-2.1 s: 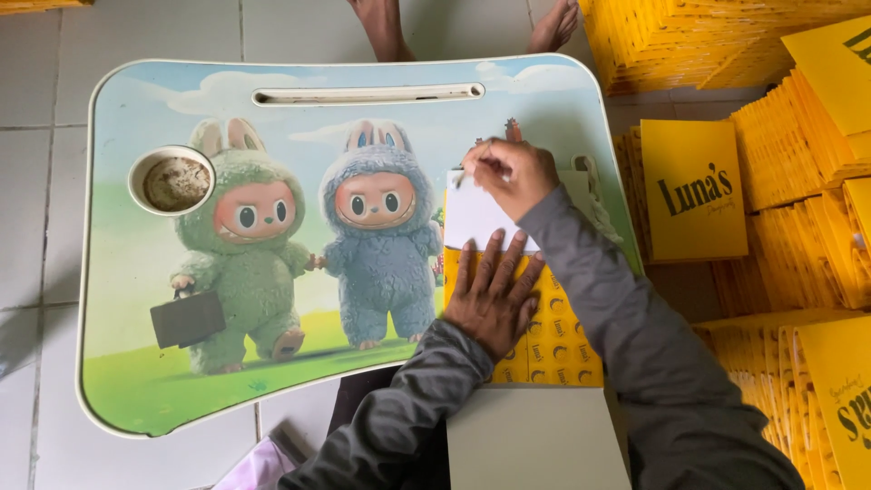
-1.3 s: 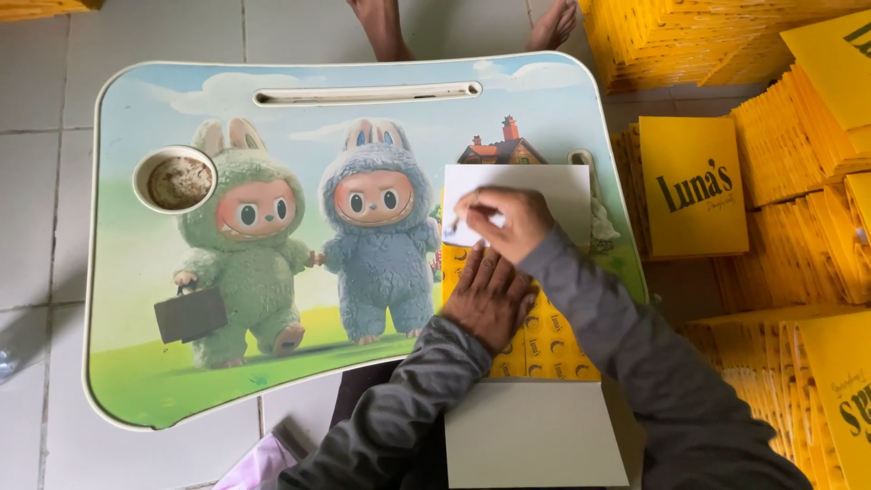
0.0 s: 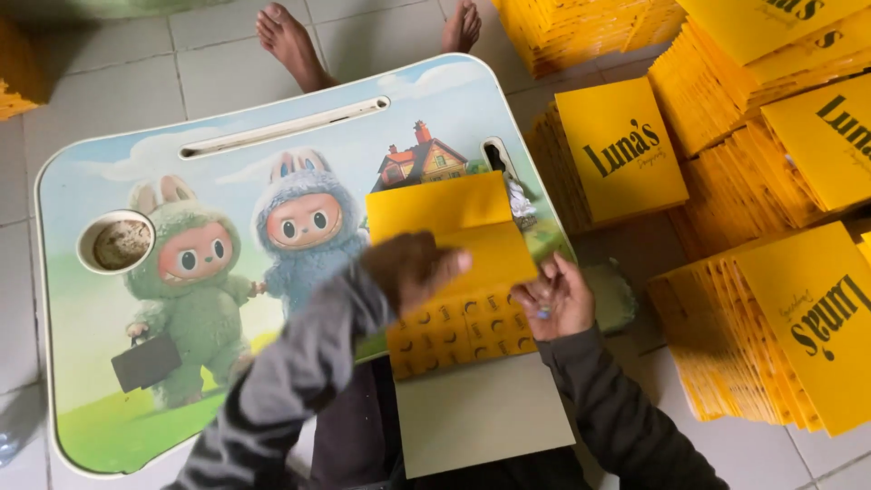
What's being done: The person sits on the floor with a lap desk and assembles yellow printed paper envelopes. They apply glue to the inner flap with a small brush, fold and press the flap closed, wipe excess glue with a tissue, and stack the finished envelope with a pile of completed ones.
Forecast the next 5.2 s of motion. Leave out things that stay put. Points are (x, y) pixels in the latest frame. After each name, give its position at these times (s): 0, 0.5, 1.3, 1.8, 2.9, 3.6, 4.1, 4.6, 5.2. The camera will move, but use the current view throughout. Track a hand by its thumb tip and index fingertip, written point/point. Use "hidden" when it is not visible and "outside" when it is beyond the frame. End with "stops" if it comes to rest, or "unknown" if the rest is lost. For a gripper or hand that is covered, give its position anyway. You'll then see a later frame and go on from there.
yellow printed paper envelope: (460, 313) (445, 288) (448, 250) (443, 231) (433, 237) (435, 235) (412, 221) stops
small glue brush: (544, 309) (493, 240) (600, 299) (600, 321) (552, 318) (572, 288) (503, 334) (520, 320) (533, 299)
left hand: (462, 255)/(445, 279) (478, 343)/(472, 278) (487, 307)/(482, 247) (484, 291)/(476, 232) (486, 310)/(467, 233) (482, 294)/(461, 227) (472, 272)/(443, 210) stops
right hand: (566, 256)/(556, 274) (523, 189)/(510, 206) (607, 302)/(604, 295) (608, 323)/(608, 318) (575, 311)/(574, 309) (606, 290)/(602, 283) (524, 346)/(524, 338) (540, 343)/(532, 331) (552, 310)/(546, 304)

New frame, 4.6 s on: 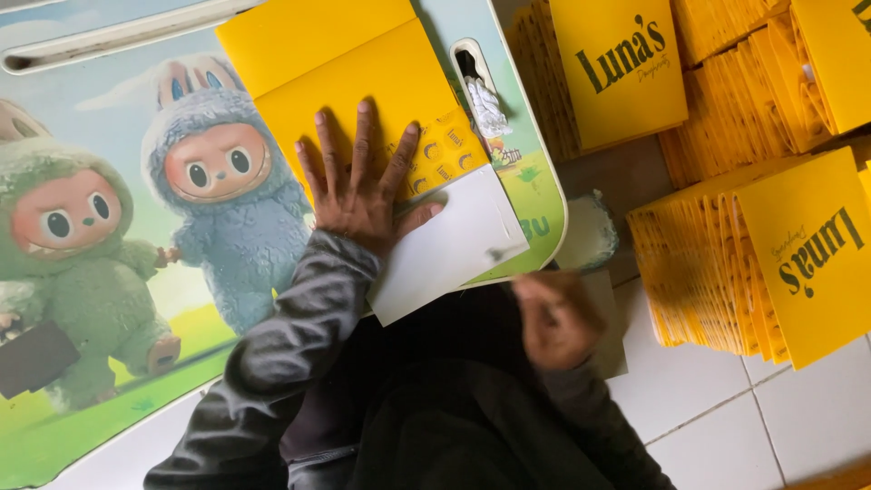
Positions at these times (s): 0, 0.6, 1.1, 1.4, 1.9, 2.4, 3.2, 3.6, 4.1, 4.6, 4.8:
yellow printed paper envelope: (373, 139) (374, 143) (371, 147) (367, 149) (368, 156) (375, 150) (371, 148) (369, 183) (386, 197) (383, 168) (375, 166)
small glue brush: (506, 267) (523, 243) (427, 307) (495, 271) (401, 323) (386, 311) (417, 331) (604, 267) (582, 306) stops
left hand: (446, 203)/(415, 127) (445, 205)/(414, 127) (447, 208)/(414, 132) (443, 208)/(410, 133) (383, 186)/(392, 147) (375, 179)/(389, 147) (377, 182)/(389, 148) (373, 216)/(392, 178) (382, 235)/(398, 193) (358, 148)/(368, 157) (401, 234)/(399, 159)
right hand: (525, 289)/(519, 279) (540, 254)/(537, 248) (445, 327)/(438, 319) (507, 300)/(497, 291) (411, 339)/(401, 331) (404, 330)/(386, 323) (457, 356)/(446, 342) (611, 294)/(617, 279) (561, 323)/(560, 310) (426, 331)/(424, 262) (422, 301)/(414, 255)

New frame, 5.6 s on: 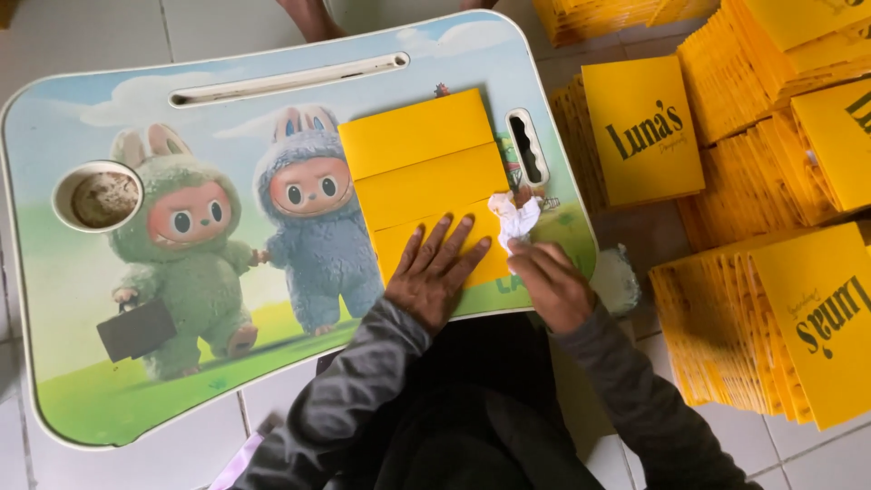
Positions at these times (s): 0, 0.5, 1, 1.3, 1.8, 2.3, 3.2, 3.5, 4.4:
crumpled white tissue: (514, 218) (468, 165) (359, 205) (360, 264) (373, 204) (504, 200) (405, 188) (327, 217) (517, 166)
left hand: (461, 263)/(490, 236) (473, 269)/(488, 255) (475, 265)/(482, 261) (490, 291)/(479, 266) (485, 285)/(483, 272) (478, 284)/(504, 259) (477, 281)/(503, 261) (479, 284)/(484, 278) (494, 315)/(505, 252)
right hand: (519, 258)/(503, 251) (476, 200)/(472, 188) (378, 237)/(375, 233) (387, 284)/(385, 279) (392, 234)/(394, 232) (514, 233)/(512, 230) (422, 222)/(429, 218) (352, 254)/(359, 247) (526, 181)/(523, 162)

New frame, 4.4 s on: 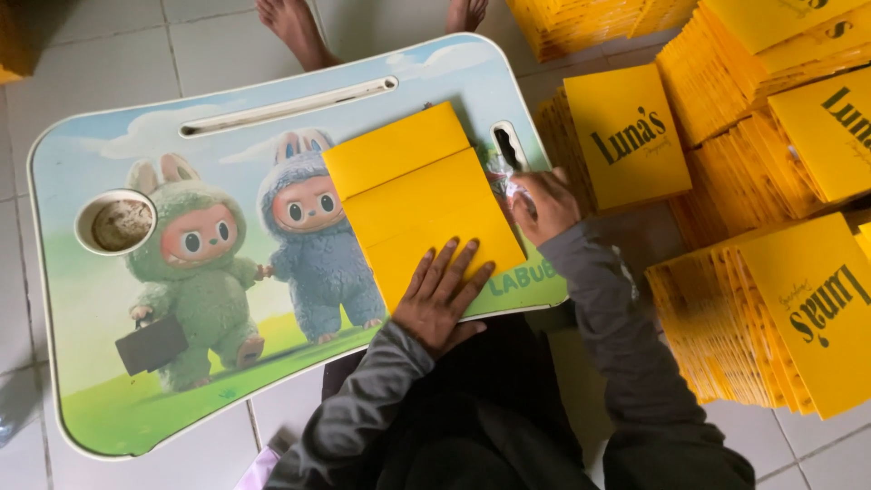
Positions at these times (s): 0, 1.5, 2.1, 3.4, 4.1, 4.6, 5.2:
yellow printed paper envelope: (423, 204) (646, 89) (621, 167) (637, 147) stops
yellow printed paper envelope: (814, 313) (814, 313) (814, 313) (775, 303) (661, 169) (432, 237) (423, 264)
crumpled white tissue: (506, 182) (529, 206) stops
left hand: (486, 328)/(493, 265) (468, 215)/(438, 201) (570, 137)/(537, 132) (681, 262)/(684, 234) (521, 258)/(542, 237) (362, 272)/(356, 215) (379, 204)/(377, 191)
right hand: (516, 196)/(512, 178) (743, 225)/(682, 154) (613, 205)/(633, 213) (756, 364)/(800, 388) (812, 319)/outside (495, 277)/(519, 227) (483, 345)/(479, 317)

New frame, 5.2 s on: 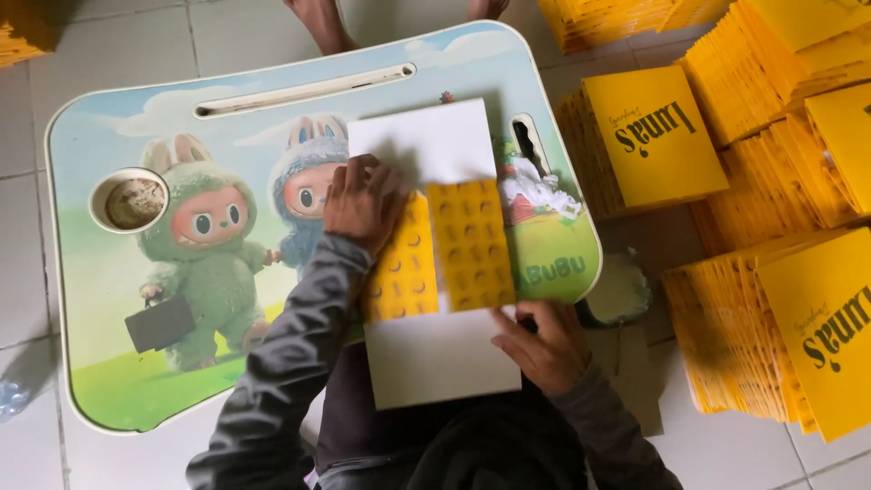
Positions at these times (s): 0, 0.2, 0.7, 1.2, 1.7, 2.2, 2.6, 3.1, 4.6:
yellow printed paper envelope: (435, 252) (448, 248) (476, 237) (509, 235) (521, 228) (510, 222) (487, 234) (474, 248) (500, 247)
small glue brush: hidden hidden hidden (633, 348) (632, 297) (630, 286) (611, 303) (656, 299) hidden
grey cardboard sheet: (623, 374) (623, 374) (623, 374) (623, 374) (623, 374) (623, 374) (623, 374) (623, 374) (753, 381)
left hand: (394, 190)/(392, 176) (343, 147)/(368, 185) (377, 219)/(362, 185) (468, 262)/(464, 220) (490, 266)/(492, 225) (483, 263)/(488, 224) (484, 265)/(490, 227) (483, 273)/(488, 236) (404, 245)/(422, 217)
right hand: (492, 336)/(489, 307) (498, 334)/(555, 260) (538, 315)/(574, 257) (616, 349)/(624, 345) (636, 311)/(633, 304) (633, 298)/(631, 291) (621, 310)/(620, 307) (665, 312)/(667, 309) (738, 316)/(804, 293)

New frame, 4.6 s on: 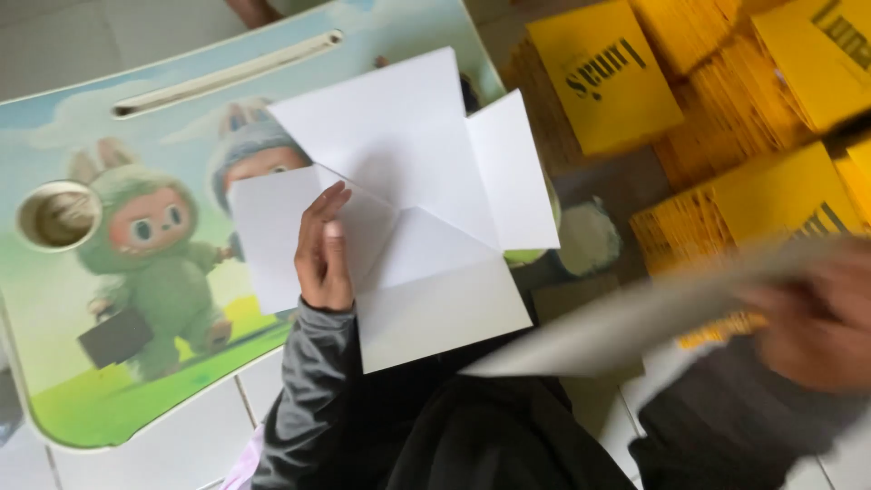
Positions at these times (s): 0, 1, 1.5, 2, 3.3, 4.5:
small glue brush: hidden hidden hidden hidden (602, 289) (505, 245)
grey cardboard sheet: (653, 310) (396, 200) (401, 194) (404, 189) (400, 195) (394, 194)
left hand: (331, 224)/(349, 193) (398, 244)/(385, 195) (404, 237)/(414, 198) (439, 251)/(428, 193) (455, 233)/(492, 195) (468, 233)/(492, 193)
right hand: (670, 248)/(726, 215) (452, 221)/(444, 171) (462, 209)/(448, 170) (480, 206)/(464, 176) (598, 285)/(602, 282) (530, 260)/(521, 250)

